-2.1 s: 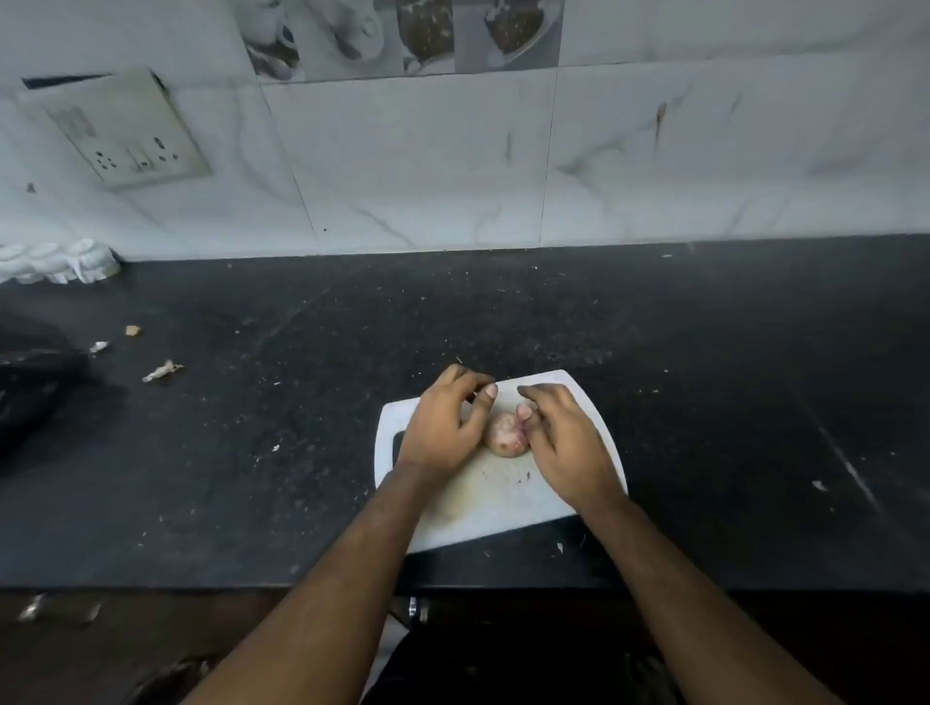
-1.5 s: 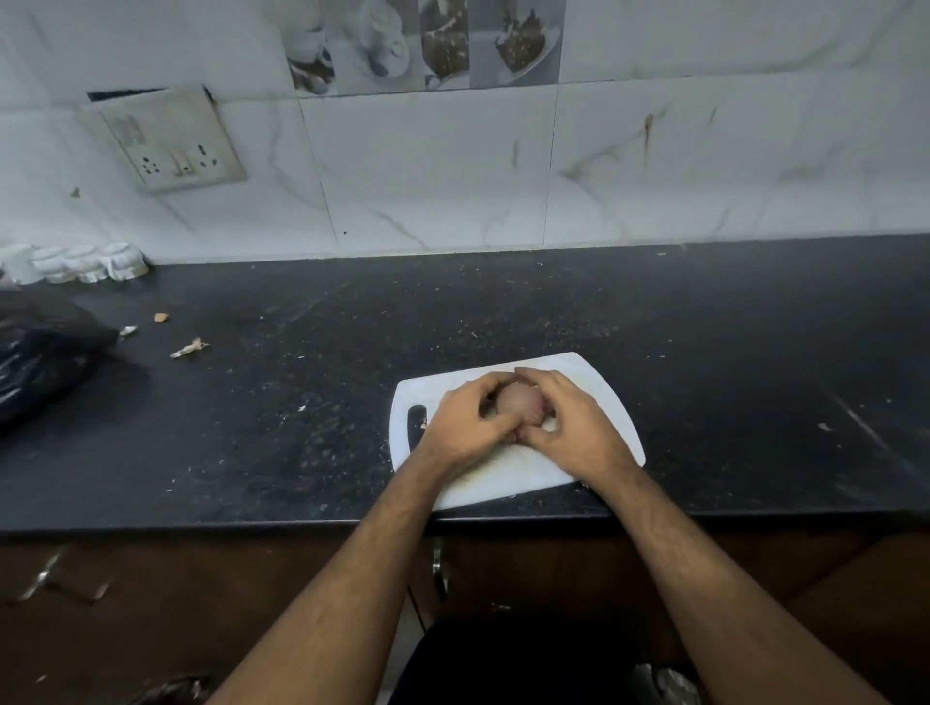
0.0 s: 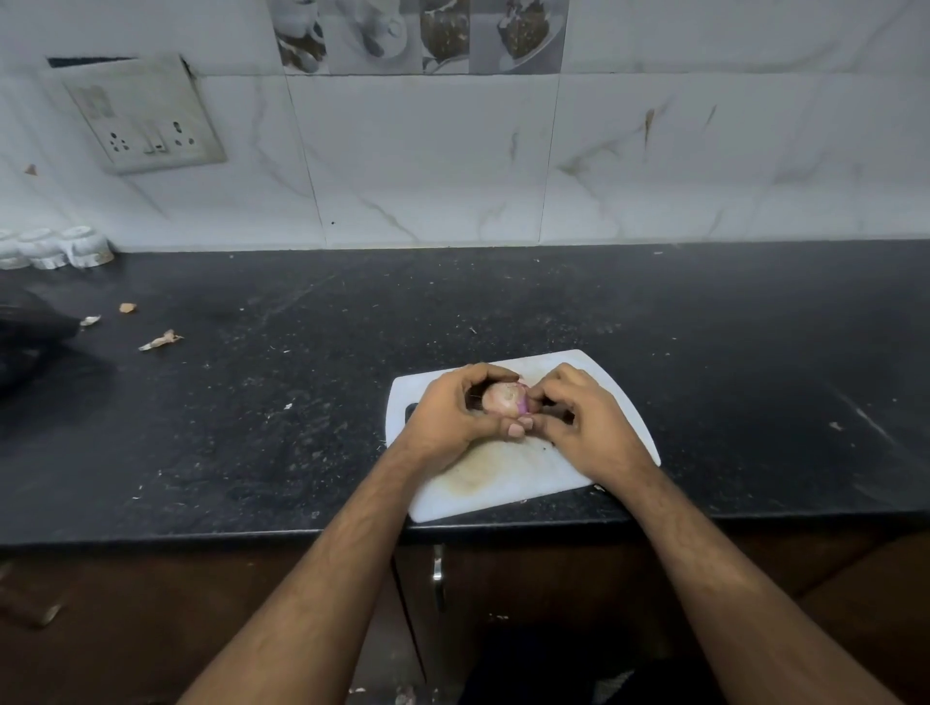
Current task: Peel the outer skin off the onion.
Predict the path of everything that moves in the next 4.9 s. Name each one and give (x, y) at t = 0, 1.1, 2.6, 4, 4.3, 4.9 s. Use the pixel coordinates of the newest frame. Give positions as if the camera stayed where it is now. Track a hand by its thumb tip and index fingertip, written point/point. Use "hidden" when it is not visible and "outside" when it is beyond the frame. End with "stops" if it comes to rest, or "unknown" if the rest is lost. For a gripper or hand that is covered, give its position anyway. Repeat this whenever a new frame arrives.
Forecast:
red onion: (506, 401) (511, 401) (519, 405) stops
left hand: (528, 431)/(517, 381) (524, 421)/(516, 371) (528, 424)/(519, 360) (532, 424)/(526, 376) (529, 429)/(523, 376) (526, 425)/(524, 385)
right hand: (520, 419)/(529, 414) (548, 378)/(546, 366) (537, 396)/(537, 391) (537, 386)/(535, 368) (536, 396)/(531, 380) (563, 387)/(546, 370)

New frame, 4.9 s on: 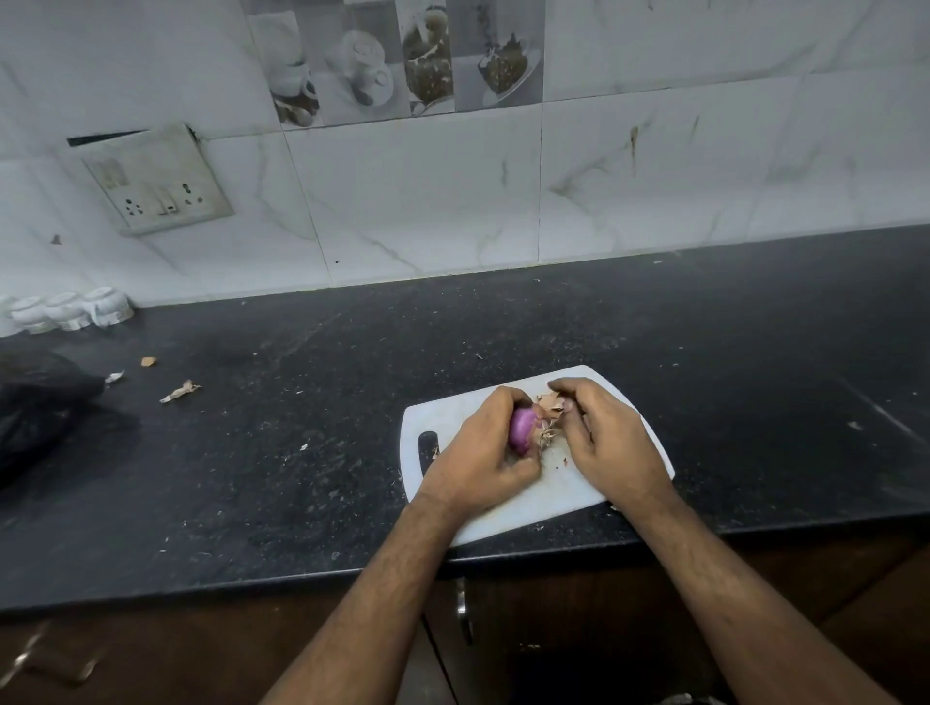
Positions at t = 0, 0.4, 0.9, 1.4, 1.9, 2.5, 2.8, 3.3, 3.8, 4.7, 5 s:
red onion: (527, 429) (527, 428) (529, 427) (537, 431) (535, 437) (538, 432) (526, 411) (527, 407) (532, 425) (526, 421) (535, 420)
left hand: (537, 450)/(531, 409) (538, 445)/(537, 403) (540, 448)/(534, 395) (540, 460)/(537, 415) (531, 459)/(535, 418) (521, 447)/(528, 418) (530, 426)/(522, 393) (531, 419)/(523, 386) (548, 444)/(532, 410) (551, 444)/(528, 403) (537, 440)/(532, 396)
right hand: (570, 408)/(552, 392) (542, 406)/(550, 407) (548, 415)/(549, 411) (575, 394)/(579, 402) (543, 409)/(540, 407) (575, 400)/(564, 403) (586, 415)/(552, 405) (530, 431)/(533, 390) (547, 418)/(538, 405) (546, 414)/(533, 398) (557, 401)/(545, 405)

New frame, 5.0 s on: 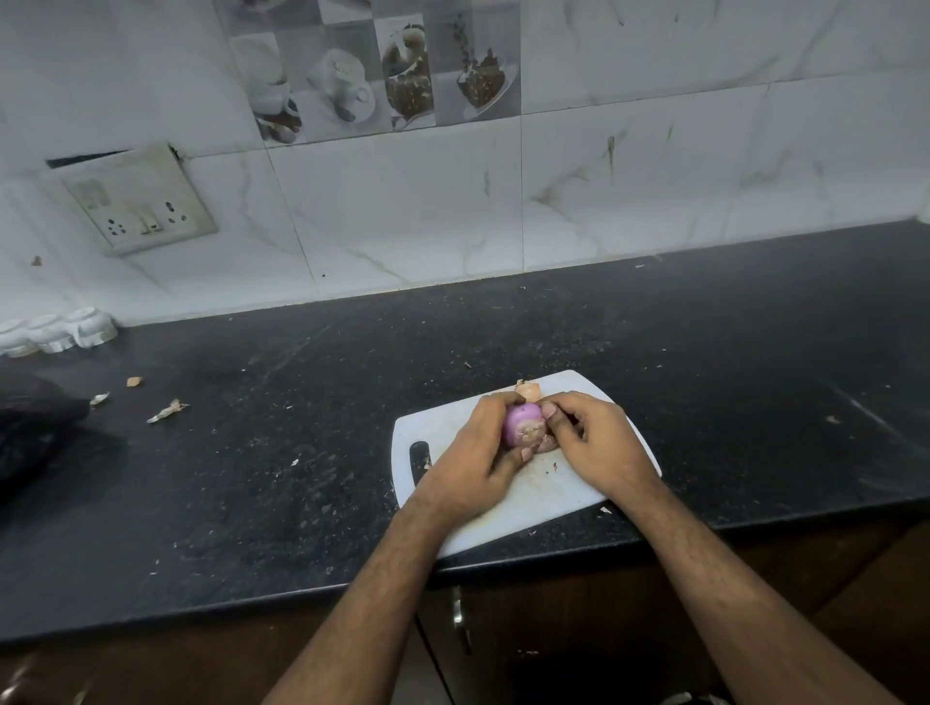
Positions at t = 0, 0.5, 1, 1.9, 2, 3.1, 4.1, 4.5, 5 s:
left hand: (527, 445)/(521, 402) (537, 446)/(524, 395) (536, 450)/(526, 396) (540, 449)/(527, 407) (541, 449)/(528, 407) (546, 456)/(524, 422) (544, 450)/(520, 428) stops
right hand: (545, 406)/(533, 410) (532, 430)/(528, 416) (540, 420)/(540, 426) (553, 407)/(536, 405) (542, 411)/(537, 410) (562, 404)/(540, 400) (548, 405)/(543, 424) (537, 419)/(533, 416) (534, 421)/(536, 429)

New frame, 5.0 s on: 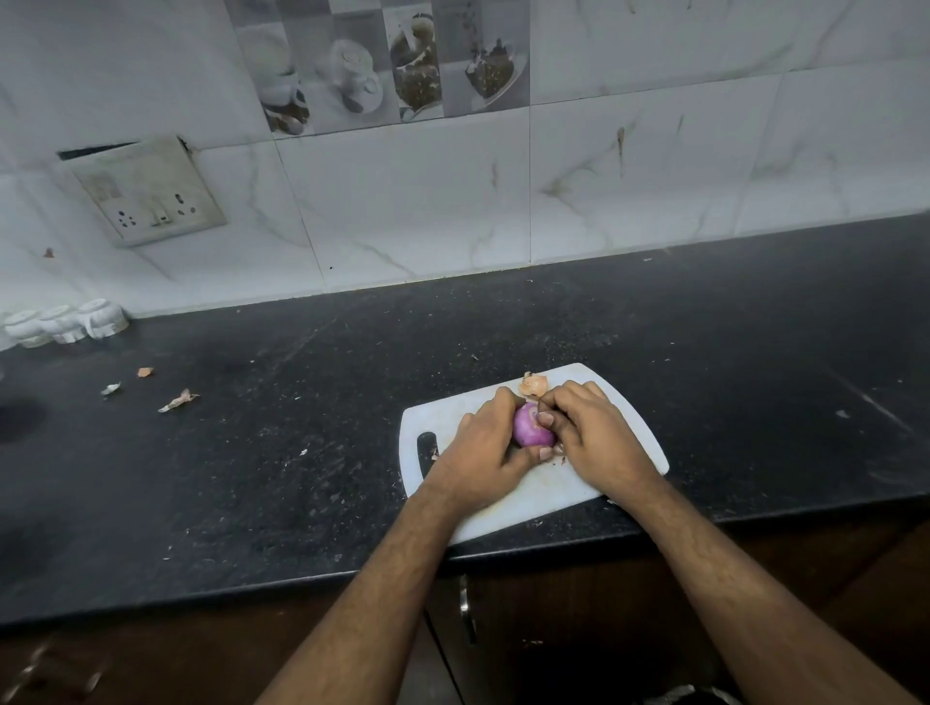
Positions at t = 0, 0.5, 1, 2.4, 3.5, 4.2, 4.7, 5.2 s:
left hand: (556, 446)/(526, 422) (552, 439)/(526, 423) (548, 434)/(524, 421) (544, 436)/(527, 410) (545, 438)/(528, 408) (539, 439)/(531, 407) (543, 445)/(536, 405) (539, 436)/(530, 397)
right hand: (541, 413)/(543, 421) (544, 407)/(540, 414) (566, 402)/(550, 398) (565, 406)/(540, 398) (567, 400)/(559, 398) (548, 406)/(562, 418) (550, 405)/(545, 397) (545, 418)/(541, 408)

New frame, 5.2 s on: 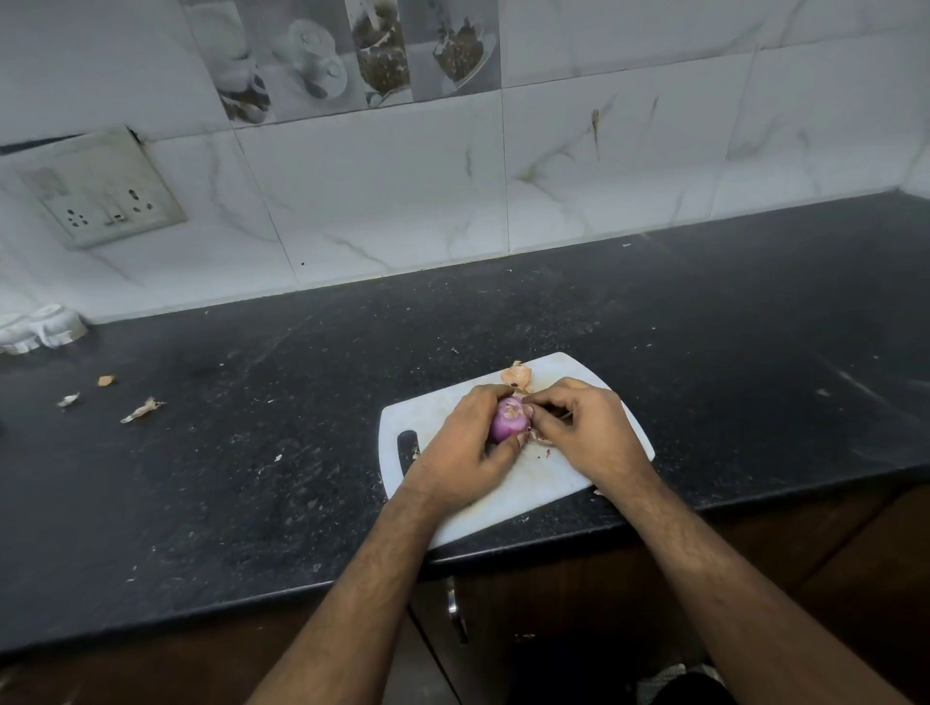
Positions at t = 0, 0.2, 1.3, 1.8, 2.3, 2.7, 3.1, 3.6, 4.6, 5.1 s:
red onion: (510, 419) (510, 418) (507, 417) (503, 420) (500, 420) (487, 411) (494, 410) (502, 413) stops
left hand: (523, 430)/(512, 390) (521, 429)/(513, 390) (511, 435)/(512, 393) (518, 437)/(505, 404) (521, 434)/(501, 394) (509, 422)/(487, 391) (493, 401)/(486, 383) (509, 416)/(505, 399) (505, 412)/(498, 389) (504, 410)/(497, 397)
right hand: (528, 411)/(523, 400) (528, 407)/(524, 401) (533, 421)/(533, 418) (536, 402)/(522, 392) (522, 407)/(530, 415) (534, 405)/(541, 412) (509, 408)/(512, 415) (517, 406)/(513, 418) (545, 397)/(538, 404) (519, 404)/(510, 384)

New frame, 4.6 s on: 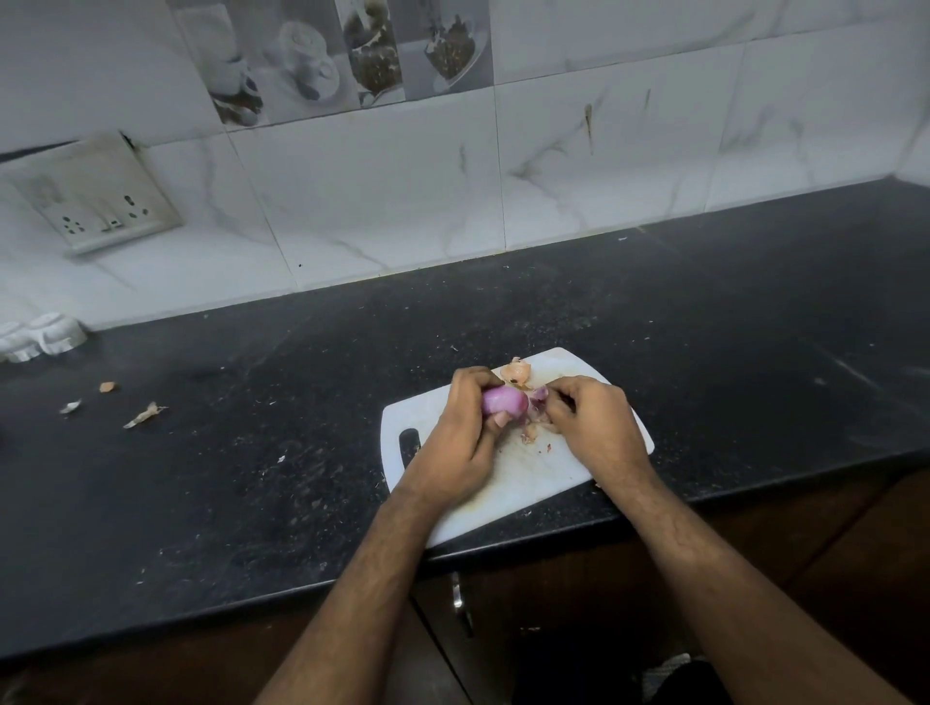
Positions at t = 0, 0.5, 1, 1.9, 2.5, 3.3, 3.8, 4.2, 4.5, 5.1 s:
red onion: (504, 403) (503, 407) (505, 406) (506, 405) (496, 401) (503, 406) (504, 407) (482, 397) (500, 401) (502, 403)
left hand: (506, 408)/(499, 386) (505, 406)/(498, 393) (506, 406)/(496, 393) (508, 409)/(500, 397) (492, 399)/(484, 389) (504, 406)/(495, 395) (495, 399)/(503, 388) (462, 388)/(482, 385) (497, 392)/(486, 381) (497, 401)/(505, 382)
right hand: (546, 393)/(539, 400) (519, 400)/(510, 380) (531, 394)/(531, 393) (527, 403)/(539, 402) (541, 397)/(527, 390) (525, 405)/(516, 386) (541, 393)/(536, 393) (528, 402)/(516, 372) (515, 398)/(517, 384) (524, 402)/(515, 394)

